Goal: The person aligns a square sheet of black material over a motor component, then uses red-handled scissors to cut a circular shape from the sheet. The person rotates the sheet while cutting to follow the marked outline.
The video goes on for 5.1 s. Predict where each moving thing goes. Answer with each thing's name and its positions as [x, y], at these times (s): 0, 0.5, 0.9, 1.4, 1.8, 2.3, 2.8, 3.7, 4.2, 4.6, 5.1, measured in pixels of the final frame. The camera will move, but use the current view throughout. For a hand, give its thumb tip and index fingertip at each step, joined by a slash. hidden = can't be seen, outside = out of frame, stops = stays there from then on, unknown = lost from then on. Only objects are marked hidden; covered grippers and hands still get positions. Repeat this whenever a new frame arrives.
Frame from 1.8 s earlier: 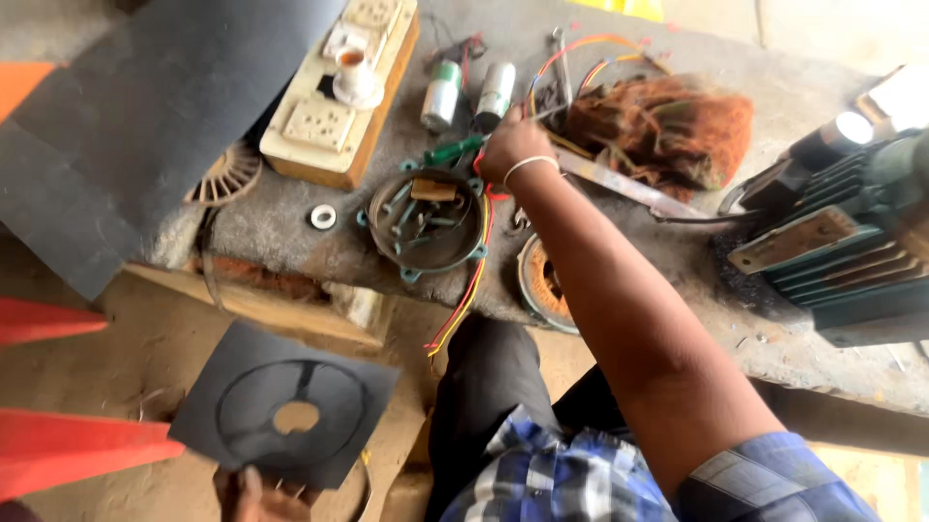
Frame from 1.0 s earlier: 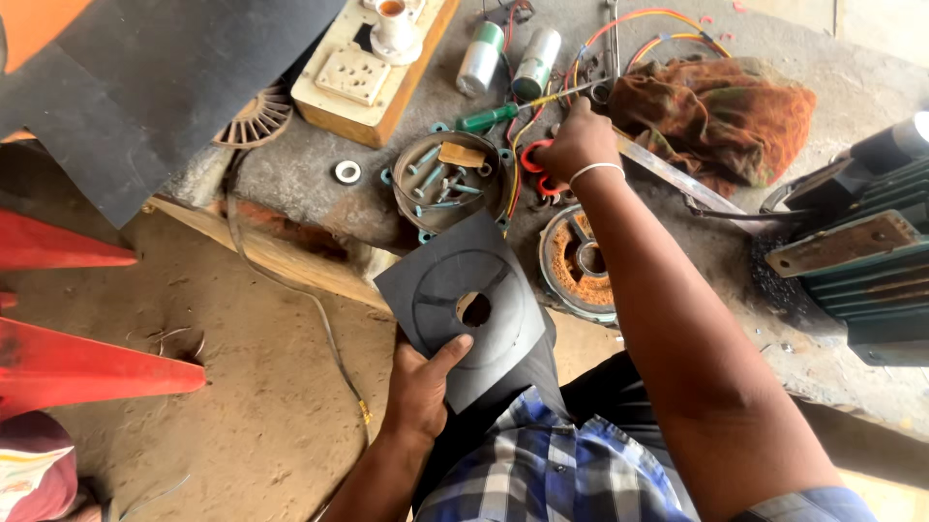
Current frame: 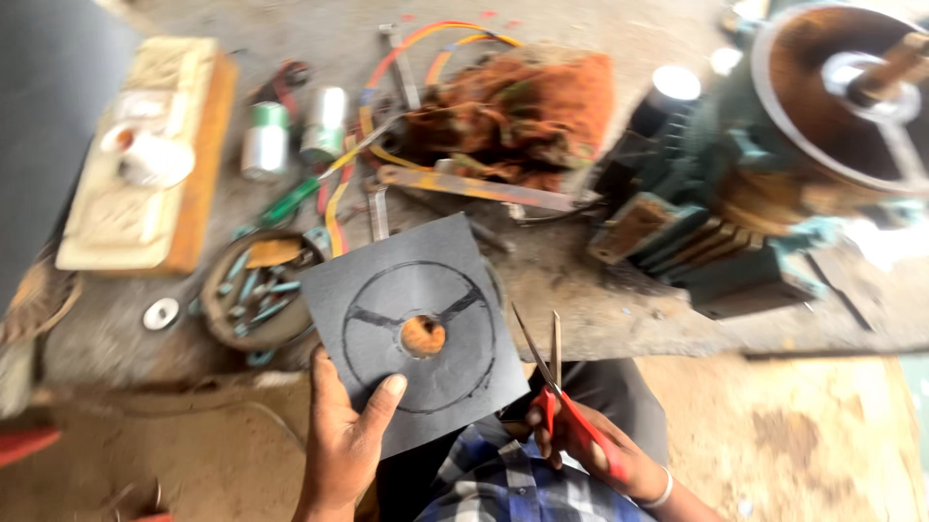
black sheet with a center hole: [420, 334] [456, 318] [466, 314] [477, 339] [479, 342] [453, 368] [394, 391] [416, 380] [409, 381] [410, 387] [424, 402]
red-handled scissors: [560, 399] [554, 377] [561, 373] [568, 379] [566, 384] [541, 385] [490, 395] [507, 380] [507, 386] [511, 392] [517, 392]
left hand: [396, 379]/[367, 338] [432, 349]/[405, 304] [438, 346]/[418, 304] [450, 369]/[420, 321] [450, 372]/[422, 316] [421, 402]/[366, 335] [360, 435]/[298, 362] [374, 413]/[329, 321] [361, 410]/[323, 316] [360, 415]/[324, 318] [372, 428]/[348, 327]
right hand: [592, 446]/[537, 420] [578, 422]/[544, 415] [579, 421]/[549, 415] [595, 426]/[563, 421] [594, 432]/[566, 434] [587, 431]/[543, 438] [543, 434]/[503, 448] [562, 421]/[520, 435] [557, 427]/[529, 441] [563, 432]/[536, 446] [571, 432]/[537, 447]

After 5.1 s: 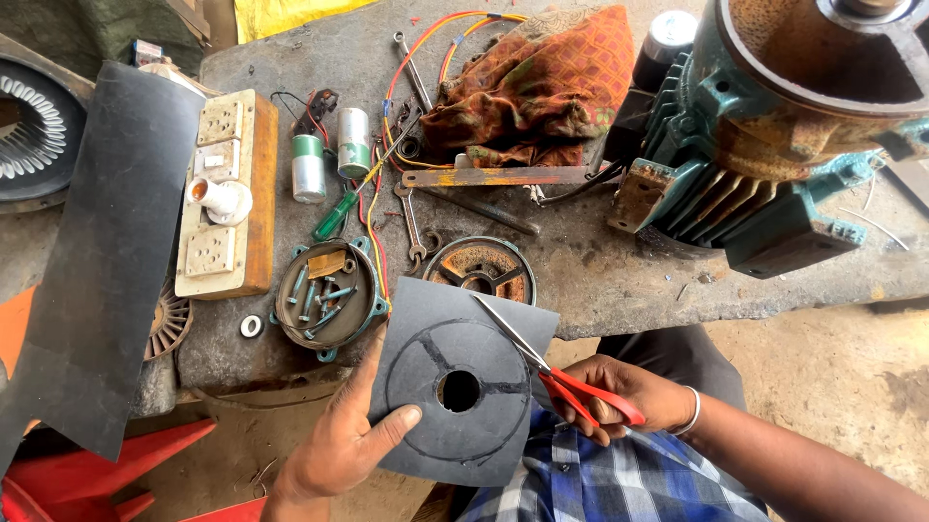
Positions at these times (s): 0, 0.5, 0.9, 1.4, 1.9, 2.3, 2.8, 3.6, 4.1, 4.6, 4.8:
black sheet with a center hole: [459, 386] [458, 389] [455, 394] [455, 399] [465, 311] [474, 324] [465, 342] [450, 351] [446, 359] [461, 371] [461, 372]
red-handled scissors: [547, 371] [555, 379] [559, 385] [563, 388] [560, 352] [563, 359] [549, 358] [552, 371] [557, 378] stops
left hand: [414, 411]/[385, 324] [408, 407]/[389, 318] [407, 411]/[393, 318] [404, 414]/[399, 321] [442, 368]/[416, 322] [454, 360]/[428, 331] [445, 376]/[393, 325] [425, 381]/[357, 324] [418, 383]/[357, 320] [435, 393]/[384, 324] [432, 389]/[393, 317]
right hand: [600, 406]/[576, 422] [604, 418]/[590, 428] [601, 429]/[596, 431] [609, 434]/[604, 433] [575, 404]/[568, 403] [598, 405]/[562, 405] [597, 400]/[560, 412] [595, 414]/[572, 425] [599, 419]/[575, 426] [609, 414]/[579, 425] [609, 417]/[580, 426]

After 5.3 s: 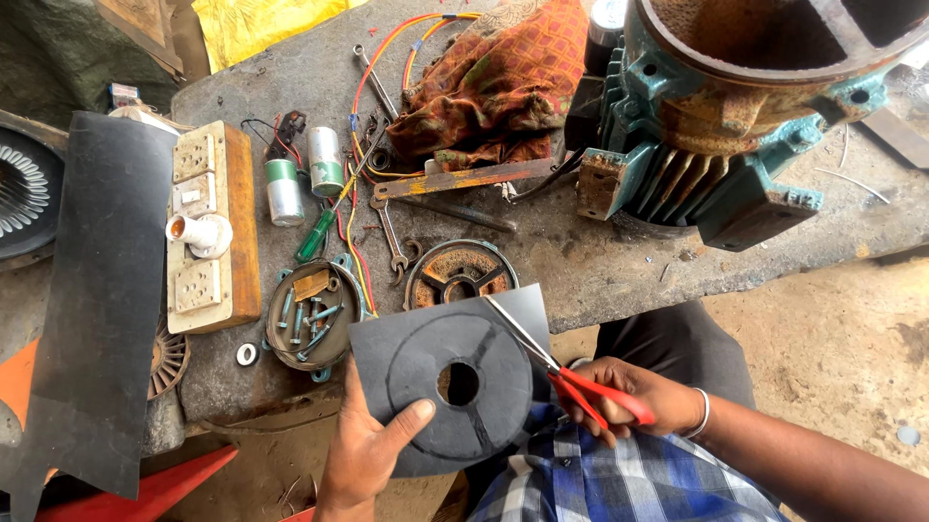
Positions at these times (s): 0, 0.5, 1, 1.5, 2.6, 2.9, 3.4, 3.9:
black sheet with a center hole: [454, 381] [454, 392] [449, 403] [447, 413] [421, 355] [420, 354] [413, 360] [405, 368]
red-handled scissors: [557, 371] [550, 375] [555, 385] [561, 391] [519, 363] [518, 362] [519, 372] [527, 382]
left hand: [424, 405]/[385, 330] [422, 414]/[386, 334] [412, 422]/[382, 334] [409, 431]/[377, 340] [435, 391]/[397, 356] [439, 398]/[402, 360] [431, 407]/[394, 362] [422, 418]/[395, 373]
right hand: [608, 408]/[581, 419] [603, 413]/[579, 424] [603, 426]/[590, 428] [609, 433]/[603, 433] [563, 401]/[530, 407] [563, 407]/[532, 410] [569, 417]/[539, 423] [571, 424]/[558, 432]

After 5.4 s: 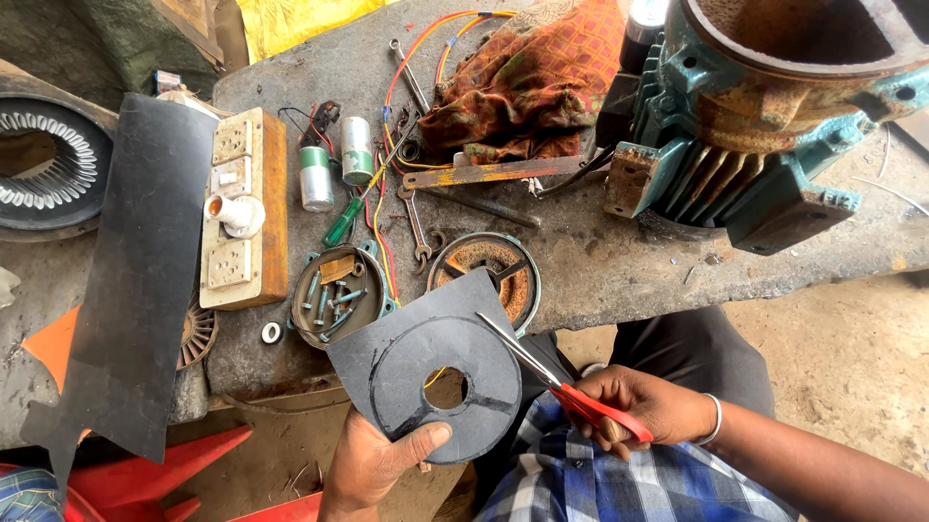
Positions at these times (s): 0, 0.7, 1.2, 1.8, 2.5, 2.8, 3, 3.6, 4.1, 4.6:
black sheet with a center hole: [438, 380] [459, 393] [456, 402] [456, 404] [471, 355] [474, 358] [468, 362] [463, 370] [472, 387] [466, 390]
red-handled scissors: [559, 387] [557, 381] [562, 391] [571, 393] [565, 366] [562, 363] [563, 369] [566, 379] [566, 382] [572, 388]
left hand: [440, 429]/[432, 381] [455, 446]/[452, 396] [448, 452]/[448, 402] [435, 449]/[437, 382] [461, 397]/[392, 328] [460, 402]/[397, 332] [452, 406]/[392, 333] [445, 413]/[392, 335] [449, 429]/[406, 344] [440, 430]/[410, 335]
right hand: [595, 441]/[592, 436] [608, 428]/[586, 431] [608, 436]/[599, 437] [619, 440]/[611, 436] [613, 409]/[583, 416] [617, 404]/[583, 417] [611, 409]/[588, 421] [615, 422]/[597, 428] [616, 422]/[595, 434] [616, 435]/[607, 436]

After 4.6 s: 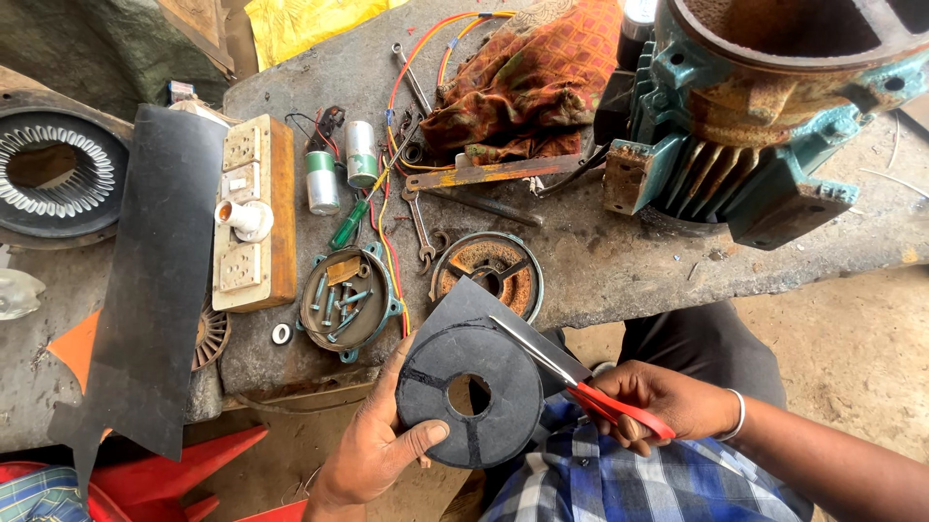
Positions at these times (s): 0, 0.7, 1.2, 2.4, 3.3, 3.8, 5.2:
black sheet with a center hole: [469, 389] [487, 407] [477, 410] [359, 399] [362, 416] [374, 429] [352, 490]
red-handled scissors: [575, 386] [579, 388] [578, 395] [465, 395] [456, 399] [455, 400] [452, 439]
left hand: [443, 428]/[414, 335] [454, 446]/[435, 346] [446, 447]/[433, 347] [372, 440]/[295, 405] [363, 457]/[292, 412] [371, 471]/[306, 418] outside/[287, 470]
right hand: [619, 432]/[611, 434] [622, 443]/[612, 433] [631, 442]/[620, 442] [493, 442]/[489, 437] [489, 438]/[493, 444] [487, 435]/[490, 443] [492, 481]/[499, 469]

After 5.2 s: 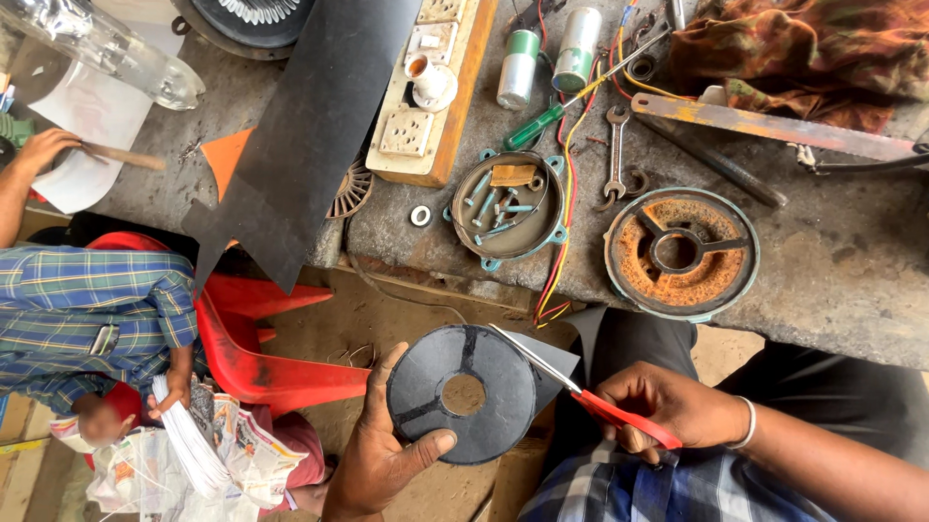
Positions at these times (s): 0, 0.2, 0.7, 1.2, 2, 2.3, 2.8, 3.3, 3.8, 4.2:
black sheet with a center hole: [463, 394] [465, 406] [450, 416] [445, 425] [450, 283] [473, 246] [478, 243] [478, 262] [502, 287] [521, 293]
red-handled scissors: [578, 391] [564, 390] [558, 399] [557, 408] [606, 375] [592, 366] [589, 353] [581, 358] [598, 341] [609, 331]
left hand: [449, 440]/[405, 349] [448, 453]/[407, 360] [431, 462]/[396, 365] [423, 469]/[393, 371] [453, 330]/[435, 300] [498, 287]/[487, 256] [516, 278]/[510, 265] [517, 286]/[502, 270] [550, 305]/[552, 282] [575, 312]/[583, 299]
right hand: [617, 452]/[619, 442] [607, 447]/[602, 439] [603, 455]/[600, 446] [601, 463]/[600, 454] [671, 418]/[619, 425] [665, 406]/[598, 416] [665, 372]/[597, 418] [639, 375]/[580, 417] [655, 390]/[583, 385] [660, 386]/[606, 388]

